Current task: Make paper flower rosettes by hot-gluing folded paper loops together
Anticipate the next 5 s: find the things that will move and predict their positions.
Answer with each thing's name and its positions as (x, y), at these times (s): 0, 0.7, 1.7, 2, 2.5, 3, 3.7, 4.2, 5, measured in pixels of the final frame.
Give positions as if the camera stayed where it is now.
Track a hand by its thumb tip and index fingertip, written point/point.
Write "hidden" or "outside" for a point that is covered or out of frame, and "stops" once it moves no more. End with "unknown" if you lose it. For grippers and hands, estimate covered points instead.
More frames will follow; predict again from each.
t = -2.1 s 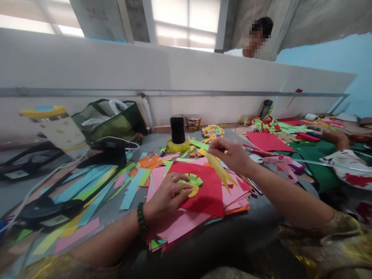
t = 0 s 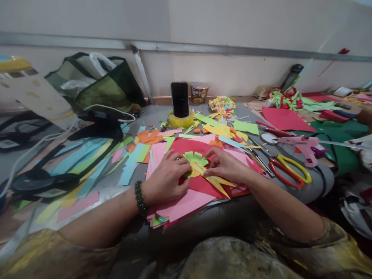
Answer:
pink hot glue gun: (303, 146) (303, 146) (303, 146) (303, 146) (303, 146) (303, 146) (303, 146) (278, 152) (226, 163)
left hand: (186, 178)/(190, 180) (188, 178)/(197, 168) (187, 177)/(193, 172) (188, 178)/(192, 176) (187, 178)/(190, 180) (187, 179)/(190, 180) (186, 178)/(190, 180) (188, 178)/(191, 181) (180, 182)/(185, 185)
right hand: (201, 176)/(205, 160) (213, 163)/(204, 164) (201, 166)/(195, 168) (206, 165)/(198, 170) (203, 165)/(195, 168) (203, 167)/(195, 173) (239, 171)/(234, 175) unknown

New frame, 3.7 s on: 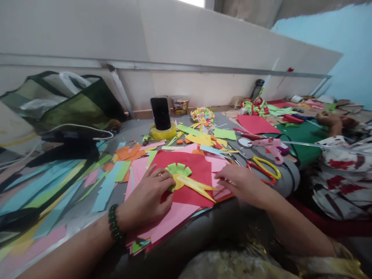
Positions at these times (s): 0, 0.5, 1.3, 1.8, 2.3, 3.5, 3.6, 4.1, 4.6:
pink hot glue gun: (272, 146) (250, 155) (204, 173) (199, 171) (197, 174) (202, 176) (202, 173) (199, 172) (197, 173)
left hand: (169, 192)/(173, 194) (171, 192)/(174, 195) (162, 198)/(168, 200) stops

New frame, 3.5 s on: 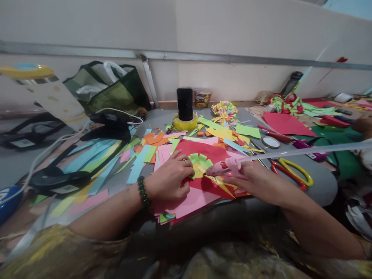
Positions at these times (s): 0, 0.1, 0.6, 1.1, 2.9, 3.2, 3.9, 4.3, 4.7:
pink hot glue gun: (228, 167) (229, 163) (226, 162) (224, 163) (300, 147) (304, 148) stops
light blue forked paper ribbon tail: hidden hidden hidden hidden hidden hidden (236, 144) (211, 178) (206, 181)
left hand: (185, 182)/(188, 185) (185, 182)/(188, 185) (185, 182)/(188, 185) (185, 182)/(189, 184) (186, 180)/(191, 184) (186, 180)/(191, 184) (185, 181)/(190, 185) (184, 181)/(190, 183) (183, 180)/(194, 174)
right hand: (220, 176)/(226, 184) (220, 174)/(225, 181) (217, 174)/(224, 181) (214, 173)/(228, 181) (286, 153)/(303, 158) (293, 156)/(311, 167) (238, 146)/(238, 152) (214, 183)/(208, 184) (208, 183)/(203, 187)

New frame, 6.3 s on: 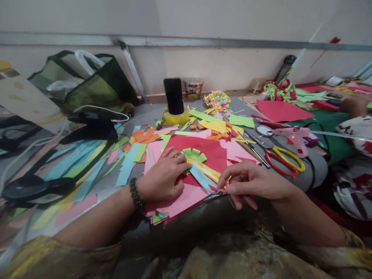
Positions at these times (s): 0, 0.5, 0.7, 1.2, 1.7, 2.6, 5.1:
pink hot glue gun: (295, 137) (295, 137) (295, 137) (295, 137) (295, 137) (295, 137) (339, 120)
light blue forked paper ribbon tail: (202, 178) (202, 178) (202, 178) (208, 186) (208, 187) (205, 180) (191, 188)
green and yellow paper rosette: (193, 160) (193, 159) (193, 159) (192, 160) (190, 160) (190, 160) (185, 159)
left hand: (180, 179)/(190, 174) (179, 179)/(191, 171) (178, 179)/(191, 170) (175, 179)/(187, 170) (174, 178)/(187, 169) (174, 179)/(188, 169) (162, 145)/(174, 140)
right hand: (221, 190)/(219, 192) (220, 218)/(210, 212) (240, 243)/(229, 239) (205, 172)/(194, 170) (198, 170)/(190, 171) (201, 166)/(195, 169) (313, 120)/(310, 131)

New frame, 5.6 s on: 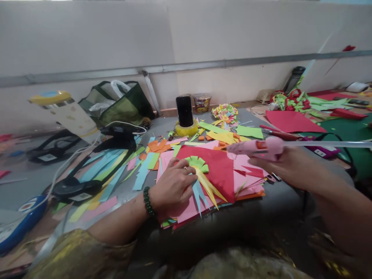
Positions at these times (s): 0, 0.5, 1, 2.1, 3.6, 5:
pink hot glue gun: (262, 149) (218, 161) (217, 160) (218, 162) (220, 164) hidden
left hand: (189, 184)/(194, 187) (189, 189)/(193, 190) (188, 190)/(193, 191) (188, 191)/(193, 190) (187, 192)/(193, 191) (187, 188)/(197, 189)
right hand: (246, 158)/(233, 153) (211, 171)/(225, 178) (211, 170)/(225, 176) (214, 170)/(226, 177) (216, 171)/(228, 179) unknown

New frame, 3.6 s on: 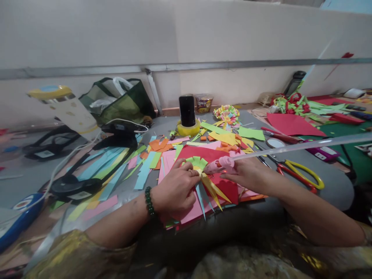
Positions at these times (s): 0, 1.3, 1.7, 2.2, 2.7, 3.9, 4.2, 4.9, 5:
pink hot glue gun: (223, 164) hidden (310, 149) stops
small orange paper piece: hidden (249, 141) (249, 141) (231, 143) (242, 138) (306, 143) (342, 146) (203, 166) (202, 166)
left hand: (190, 192)/(195, 191) (190, 189)/(199, 190) (192, 189)/(197, 192) (190, 191)/(194, 193) (190, 189)/(193, 193) (208, 121)/(204, 122) (192, 132)/(196, 126) (189, 173)/(194, 177) (188, 173)/(194, 177)

